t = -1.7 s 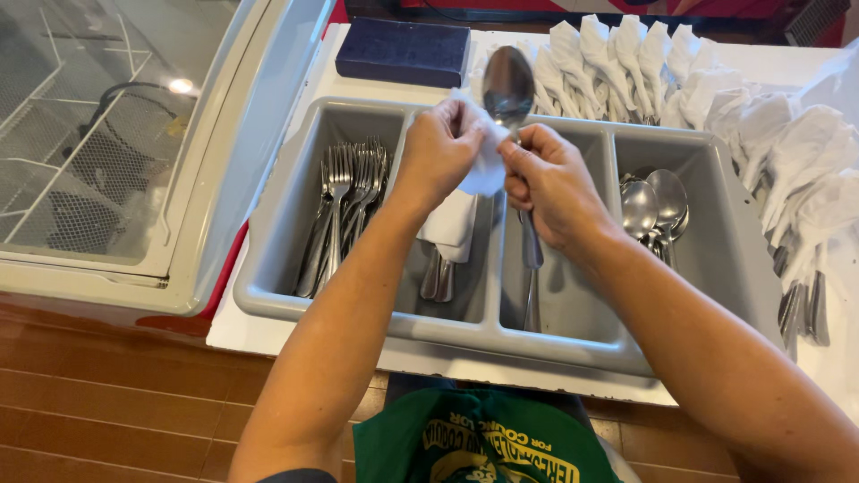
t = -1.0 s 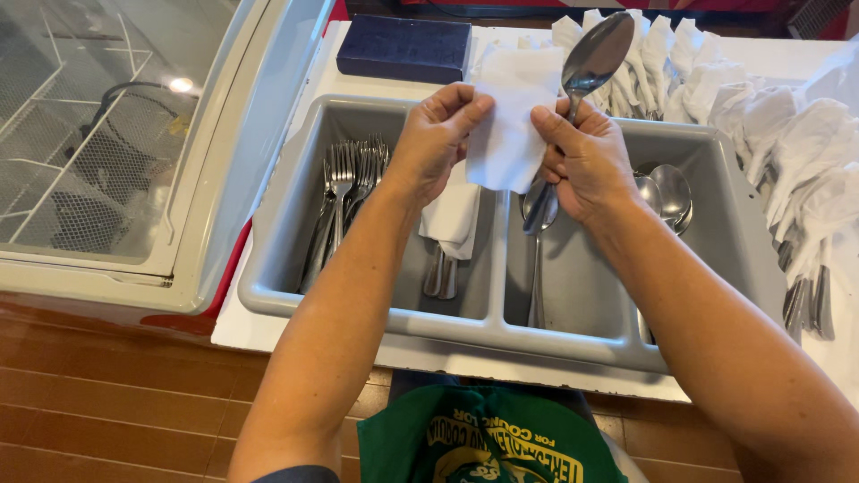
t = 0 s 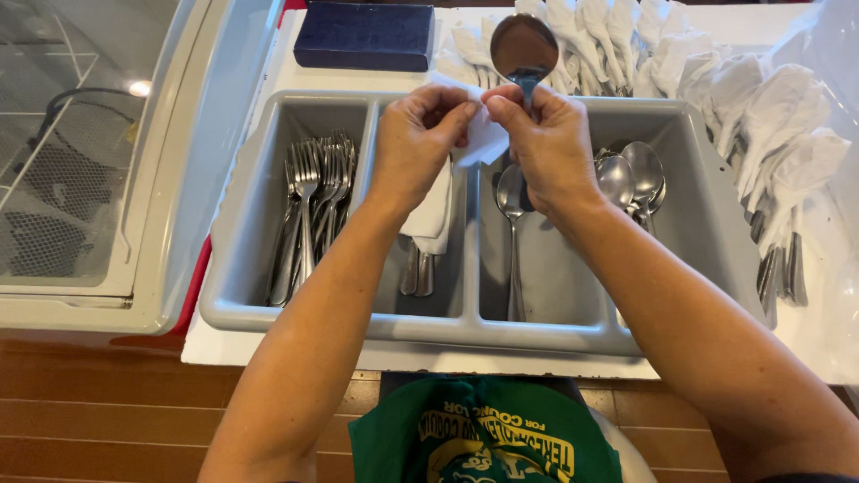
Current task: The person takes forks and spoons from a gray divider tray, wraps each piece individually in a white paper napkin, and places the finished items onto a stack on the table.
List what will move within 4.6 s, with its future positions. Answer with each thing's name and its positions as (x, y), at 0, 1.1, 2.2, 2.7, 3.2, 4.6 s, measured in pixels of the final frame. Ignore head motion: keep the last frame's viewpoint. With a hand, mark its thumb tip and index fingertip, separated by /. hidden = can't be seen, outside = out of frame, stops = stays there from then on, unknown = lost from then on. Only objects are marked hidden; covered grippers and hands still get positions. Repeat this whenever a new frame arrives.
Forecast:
metal spoon: (528, 89) (576, 71) (546, 76) (571, 61) (522, 93) (515, 114)
white paper napkin: (479, 127) (487, 103) (465, 121) (479, 121) (475, 161) (490, 173)
white paper napkin: (429, 204) (429, 204) (428, 214) (416, 171) (431, 110) hidden
left hand: (470, 107)/(472, 106) (418, 132)/(418, 139) (432, 151)/(432, 158) (407, 115)/(403, 115) (424, 97)/(438, 89) (475, 132)/(483, 101)
right hand: (495, 104)/(492, 101) (549, 68)/(548, 69) (507, 86)/(504, 82) (515, 75)/(515, 66) (485, 126)/(486, 122) (486, 139)/(505, 106)

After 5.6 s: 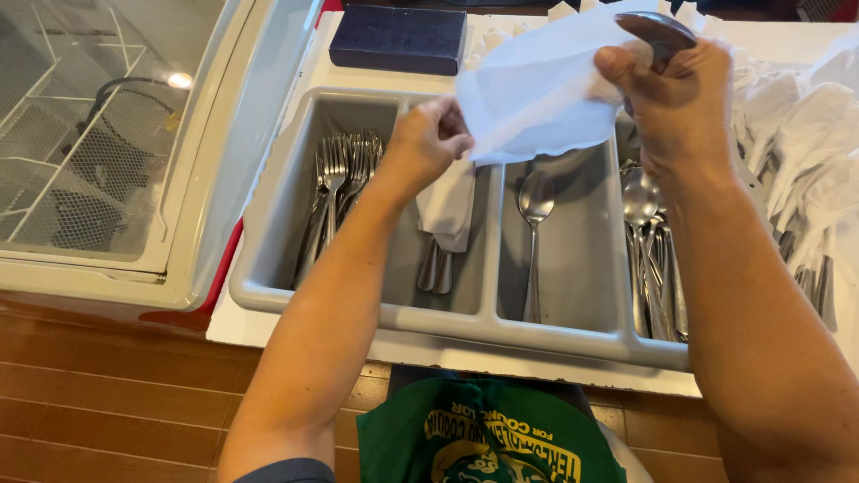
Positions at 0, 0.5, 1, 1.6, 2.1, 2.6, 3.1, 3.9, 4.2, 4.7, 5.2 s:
metal spoon: (660, 51) (608, 86) (626, 77) (645, 71) (669, 62) (615, 87) (634, 79) (676, 66) (706, 58) (577, 101) (581, 97)
white paper napkin: (544, 87) (501, 126) (509, 115) (528, 81) (532, 89) (491, 88) (516, 73) (549, 77) (574, 65) (504, 68) (513, 72)
white paper napkin: (446, 199) hidden hidden (457, 187) (455, 204) (448, 168) (442, 161) (435, 164) (438, 133) (521, 134) (518, 128)
left hand: (473, 144)/(466, 122) (501, 154)/(503, 121) (497, 169)/(480, 147) (463, 166)/(465, 169) (467, 158)/(459, 154) (470, 138)/(461, 131) (441, 144)/(442, 144) (434, 119)/(432, 123) (432, 100)/(428, 101) (507, 104)/(510, 99) (504, 106)/(511, 101)
right hand: (596, 58)/(612, 25) (544, 95)/(548, 79) (563, 77)/(570, 74) (584, 59)/(589, 63) (605, 43)/(605, 51) (555, 78)/(554, 80) (572, 67)/(572, 74) (618, 49)/(616, 60) (651, 34)/(660, 32) (531, 94)/(532, 87) (523, 105)/(536, 81)

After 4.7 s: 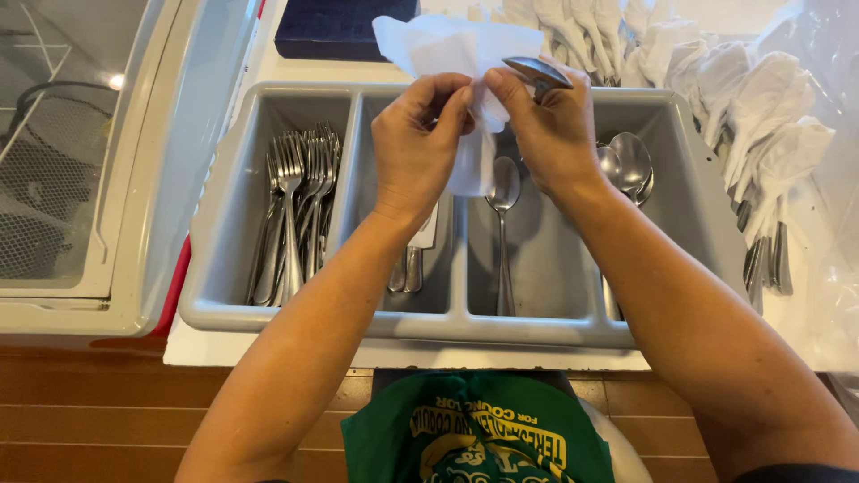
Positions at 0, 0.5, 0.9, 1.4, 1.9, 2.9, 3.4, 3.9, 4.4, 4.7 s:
metal spoon: (541, 83) (545, 78) (565, 71) (569, 70) (574, 69) (541, 88) (528, 99) (544, 99) (512, 127) (536, 101)
white paper napkin: (463, 51) (473, 54) (483, 70) (452, 92) (483, 65) (454, 126) (451, 131) (455, 126) (434, 163) (437, 164)
white paper napkin: (470, 134) (470, 129) (429, 118) hidden hidden hidden hidden hidden hidden hidden
left hand: (468, 90)/(471, 84) (465, 92)/(473, 86) (404, 78)/(408, 77) (361, 46)/(365, 56) (431, 101)/(438, 105) (460, 132)/(451, 133) (463, 133)/(446, 130) (443, 125)/(425, 57) (454, 115)/(443, 91) (420, 108)/(422, 90)
right hand: (492, 77)/(494, 70) (485, 90)/(497, 63) (503, 82)/(508, 72) (506, 82)/(512, 85) (515, 83)/(521, 80) (497, 91)/(492, 96) (484, 118)/(482, 99) (501, 129)/(491, 112) (476, 158)/(476, 111) (507, 147)/(502, 110)

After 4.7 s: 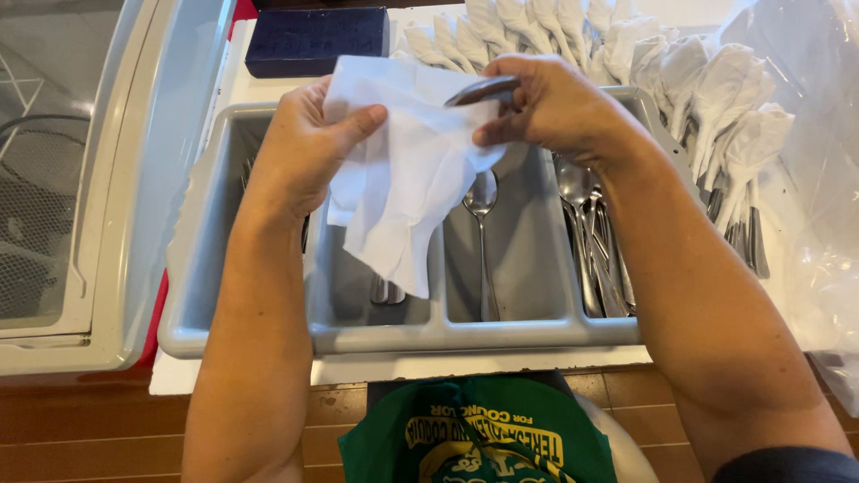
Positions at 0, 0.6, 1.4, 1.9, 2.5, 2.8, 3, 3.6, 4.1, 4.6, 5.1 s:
metal spoon: (502, 90) (476, 101) (531, 71) (533, 55) (447, 143) (420, 138) (367, 122) (401, 242) (412, 230) (435, 248) (456, 171)
white paper napkin: (407, 161) (389, 146) (389, 126) (393, 118) (379, 122) (374, 121) (322, 115) (337, 181) (347, 171) (360, 181) (379, 126)
metal fork: hidden hidden hidden hidden hidden hidden hidden hidden hidden (363, 27) (448, 106)
left hand: (383, 106)/(384, 86) (352, 70)/(372, 52) (335, 73)/(346, 64) (335, 70)/(346, 63) (374, 63)/(386, 69) (341, 59)/(347, 53) (267, 47)/(272, 37) (352, 127)/(365, 115) (362, 123)/(373, 108) (385, 136)/(398, 122) (374, 93)/(374, 78)
right hand: (476, 139)/(469, 101) (468, 140)/(461, 121) (477, 111)/(486, 101) (504, 91)/(504, 59) (428, 126)/(430, 164) (421, 152)/(425, 174) (442, 125)/(439, 146) (343, 138)/(338, 115) (323, 160)/(323, 143) outside (453, 119)/(446, 109)

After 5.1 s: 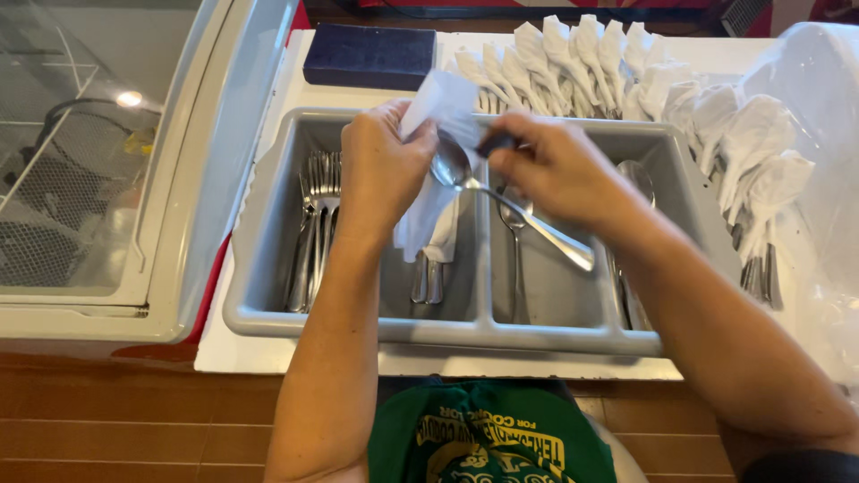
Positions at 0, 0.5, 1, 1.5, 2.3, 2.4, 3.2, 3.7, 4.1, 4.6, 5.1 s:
metal spoon: (499, 200) (511, 185) (507, 186) (506, 193) (515, 179) (515, 179) (508, 173) (504, 186) (505, 177) (516, 161) (587, 105)
white paper napkin: (434, 154) (445, 161) (439, 158) (441, 157) (454, 143) (457, 141) (455, 142) (454, 143) (446, 137) (452, 146) (547, 206)
metal fork: (497, 142) (519, 168) (506, 183) (508, 198) (518, 183) (519, 184) (513, 176) (509, 193) (507, 181) (519, 165) (590, 110)
left hand: (435, 125)/(434, 113) (438, 137)/(442, 128) (439, 134)/(441, 127) (440, 136)/(446, 126) (453, 114)/(466, 115) (459, 111)/(472, 112) (452, 119)/(463, 118) (453, 131)/(466, 124) (455, 126)/(462, 127) (459, 126)/(467, 124) (543, 180)/(548, 181)
right hand: (500, 154)/(494, 145) (487, 170)/(501, 127) (495, 177)/(484, 164) (496, 193)/(494, 212) (512, 172)/(507, 194) (513, 169)/(501, 189) (517, 179)/(510, 160) (507, 190)/(490, 185) (505, 178)/(491, 185) (523, 161)/(513, 176) (589, 115)/(577, 113)

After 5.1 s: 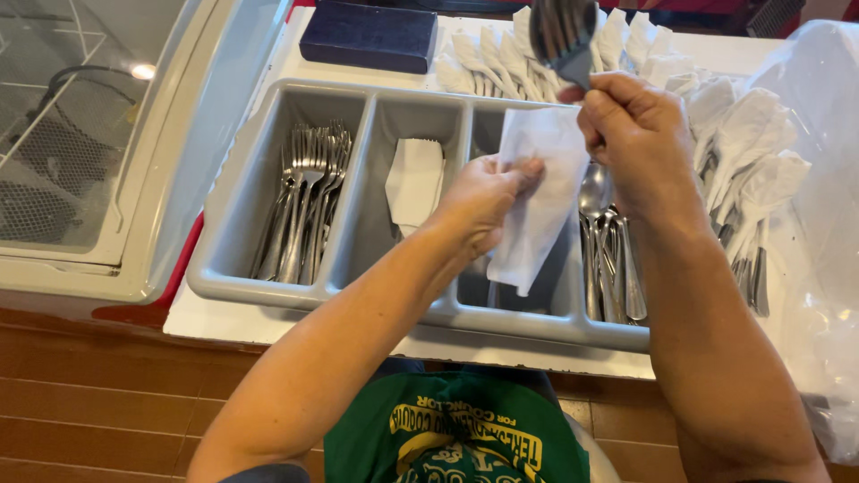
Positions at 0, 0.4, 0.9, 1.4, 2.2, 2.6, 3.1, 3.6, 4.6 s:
metal spoon: (582, 83) (524, 151) (506, 198) (514, 208) (518, 211) (518, 205) (509, 202) (527, 132) (552, 67)
white paper napkin: (540, 190) (454, 206) (431, 206) (449, 215) (450, 201) (444, 204) (448, 190) (484, 131) (493, 92)
metal fork: (585, 89) (528, 154) (513, 200) (519, 209) (525, 213) (523, 207) (514, 204) (532, 133) (558, 66)
left hand: (536, 163)/(542, 165) (447, 169)/(448, 159) (416, 167)/(422, 159) (432, 172)/(436, 161) (425, 196)/(418, 156) (420, 194)/(428, 186) (445, 172)/(445, 177) (466, 95)/(476, 112) (429, 88)/(451, 100)
right hand: (584, 94)/(572, 91) (532, 156)/(517, 138) (496, 199)/(482, 192) (507, 209)/(489, 197) (501, 212)/(443, 180) (510, 212)/(441, 185) (505, 210)/(455, 198) (503, 156)/(544, 135) (487, 143)/(490, 141)

